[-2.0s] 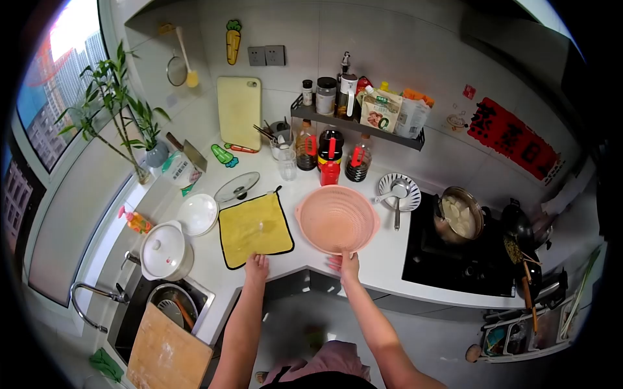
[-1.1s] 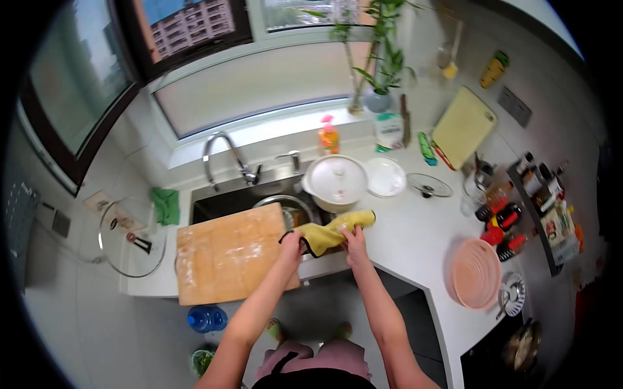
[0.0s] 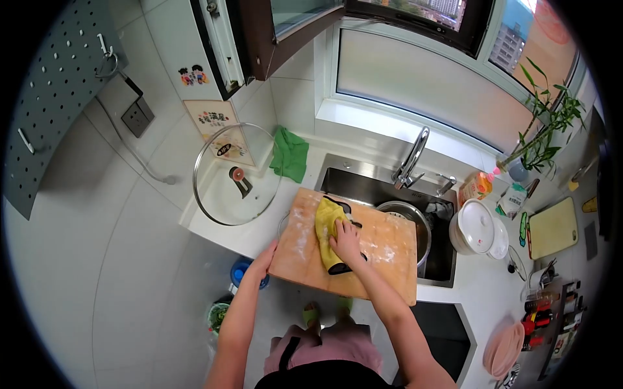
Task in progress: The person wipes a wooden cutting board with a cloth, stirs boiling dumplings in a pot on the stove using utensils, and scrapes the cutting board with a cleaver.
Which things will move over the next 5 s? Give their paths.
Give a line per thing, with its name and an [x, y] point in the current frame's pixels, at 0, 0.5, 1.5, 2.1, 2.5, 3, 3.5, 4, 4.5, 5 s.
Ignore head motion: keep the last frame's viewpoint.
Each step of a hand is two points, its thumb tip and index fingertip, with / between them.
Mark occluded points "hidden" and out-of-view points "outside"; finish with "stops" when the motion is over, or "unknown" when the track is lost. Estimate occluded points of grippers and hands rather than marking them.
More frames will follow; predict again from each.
yellow cloth with dark trim: [333, 231] [294, 242] [343, 220] [381, 224] [432, 225] [428, 224] [476, 280] [473, 285] stops
wooden cutting board: [346, 247] [348, 247] [347, 250] [346, 253] [346, 252] [346, 250] [362, 253] stops
left hand: [276, 241]/[286, 245] [281, 240]/[287, 242] [279, 242]/[279, 249] [282, 244]/[280, 248] [282, 247]/[280, 251] [290, 254]/[282, 252] [411, 297]/[422, 273] outside/[489, 388] outside [493, 382]/[501, 372]
right hand: [332, 238]/[338, 221] [299, 258]/[290, 246] [336, 229]/[342, 221] [389, 240]/[391, 232] [433, 230]/[434, 221] [432, 231]/[432, 224] [475, 285]/[478, 281] outside [508, 378]/[510, 375] [516, 367]/[515, 365]

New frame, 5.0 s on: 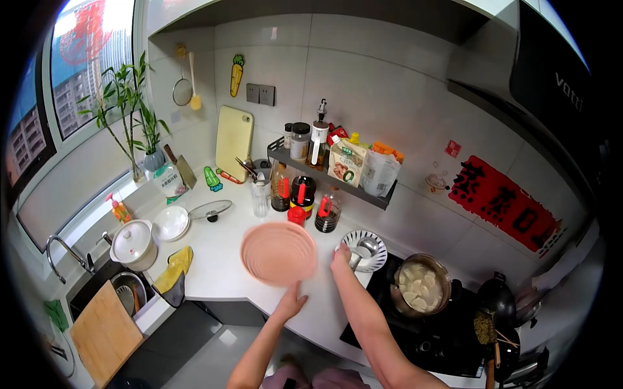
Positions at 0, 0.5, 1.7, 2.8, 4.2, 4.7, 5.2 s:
pink plastic colander basin: [279, 254] [265, 238] stops
white plastic spoon: [356, 251] [412, 234] [443, 297] [460, 292] [427, 272] [455, 289] [422, 273]
left hand: [306, 297]/[300, 280] [375, 320]/[366, 306] [348, 343]/[339, 341] [349, 346]/[340, 340] stops
right hand: [340, 242]/[339, 242] [427, 252]/[424, 251] [461, 294]/[462, 293] [481, 283]/[480, 282] [449, 277]/[446, 275] [482, 295]/[478, 289] [445, 310]/[441, 303]

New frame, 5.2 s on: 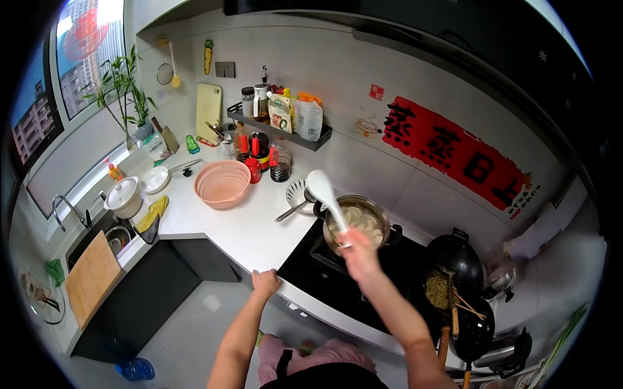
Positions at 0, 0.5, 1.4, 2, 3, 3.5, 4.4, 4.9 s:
white plastic spoon: [326, 194] [306, 203] [291, 203] [127, 226] [69, 248] [68, 248] [71, 252] [72, 253]
metal ladle: [297, 205] [297, 205] [285, 216] [134, 240] [71, 256] [71, 256] [74, 259] [75, 261]
white bowl with blue stripes: [302, 195] [302, 195] [288, 197] [122, 223] [64, 243] [63, 242] [67, 247] [68, 249]
left hand: [280, 282]/[274, 276] [255, 252]/[258, 252] [256, 222]/[262, 227] [116, 238]/[123, 236] [62, 258]/[68, 256] [62, 257]/[67, 255] [65, 261]/[70, 259] [66, 264]/[72, 261]
right hand: [348, 232]/[345, 226] [294, 214]/[302, 213] [294, 216]/[294, 214] [139, 232]/[138, 233] [86, 213]/[85, 213] stops

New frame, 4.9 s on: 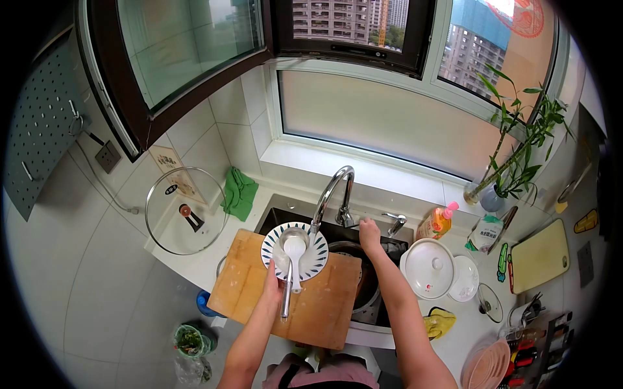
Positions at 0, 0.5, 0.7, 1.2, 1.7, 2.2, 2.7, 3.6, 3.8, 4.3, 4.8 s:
white plastic spoon: [295, 255] [294, 255] [294, 253] [293, 249] [295, 250] [304, 267] [399, 355] outside outside outside outside
metal ladle: [290, 270] [290, 272] [289, 270] [288, 267] [290, 267] [295, 287] [379, 366] outside outside outside outside
white bowl with blue stripes: [294, 252] [294, 253] [293, 250] [292, 246] [295, 248] [304, 268] [401, 356] outside outside stops
left hand: [271, 259]/[284, 258] [272, 261]/[285, 261] [269, 259]/[282, 258] [269, 256]/[279, 254] [271, 256]/[281, 255] [279, 271]/[290, 271] [375, 348]/[383, 347] outside outside outside outside
right hand: [362, 227]/[362, 227] [359, 227]/[363, 221] [360, 224]/[364, 220] [360, 223]/[360, 223] [353, 220]/[352, 221] [355, 258]/[346, 262] [412, 378]/[410, 371] outside outside outside outside

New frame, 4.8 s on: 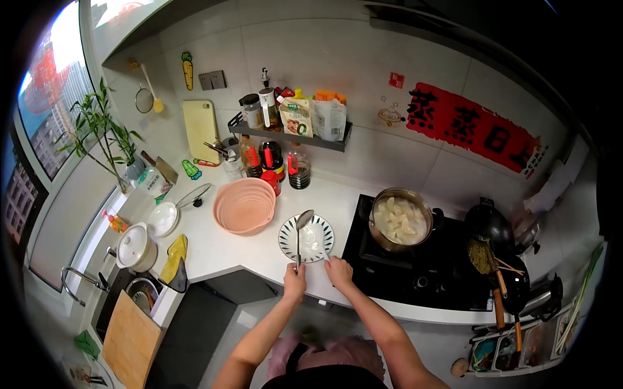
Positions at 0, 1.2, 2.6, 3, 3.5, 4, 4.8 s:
white plastic spoon: [320, 242] [430, 226] [416, 210] [414, 204] [447, 225] [434, 228] [401, 227]
metal ladle: [299, 233] [314, 251] [313, 260] stops
left hand: [304, 267]/[301, 268] [324, 280]/[316, 278] [346, 297]/[343, 296] stops
right hand: [327, 262]/[332, 264] [455, 219]/[454, 218] [427, 206]/[427, 205] [432, 196]/[432, 197] [460, 214]/[461, 214] [443, 226]/[444, 226] [413, 221]/[413, 221]

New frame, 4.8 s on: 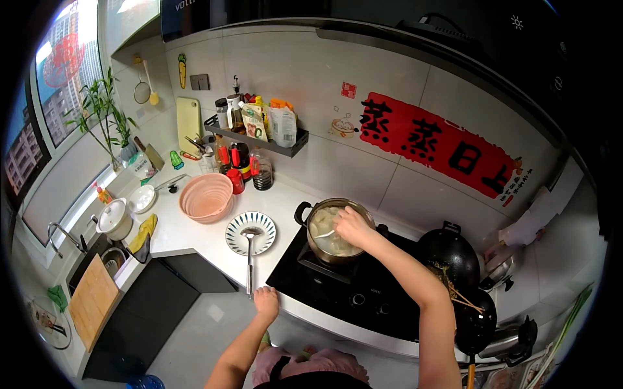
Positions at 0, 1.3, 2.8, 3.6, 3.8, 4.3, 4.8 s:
white plastic spoon: [325, 234] [317, 202] [255, 262] [247, 253] stops
left hand: [273, 293]/[271, 293] [277, 292]/[274, 291] [251, 282]/[255, 285] [259, 278]/[252, 268] [262, 282]/[249, 270] [284, 301]/[278, 292] [292, 308]/[286, 299]
right hand: [340, 231]/[341, 231] [339, 226]/[337, 228] [262, 278]/[262, 272] [253, 267]/[257, 259] [277, 279]/[279, 273] [355, 305]/[361, 292] [357, 305]/[358, 293]

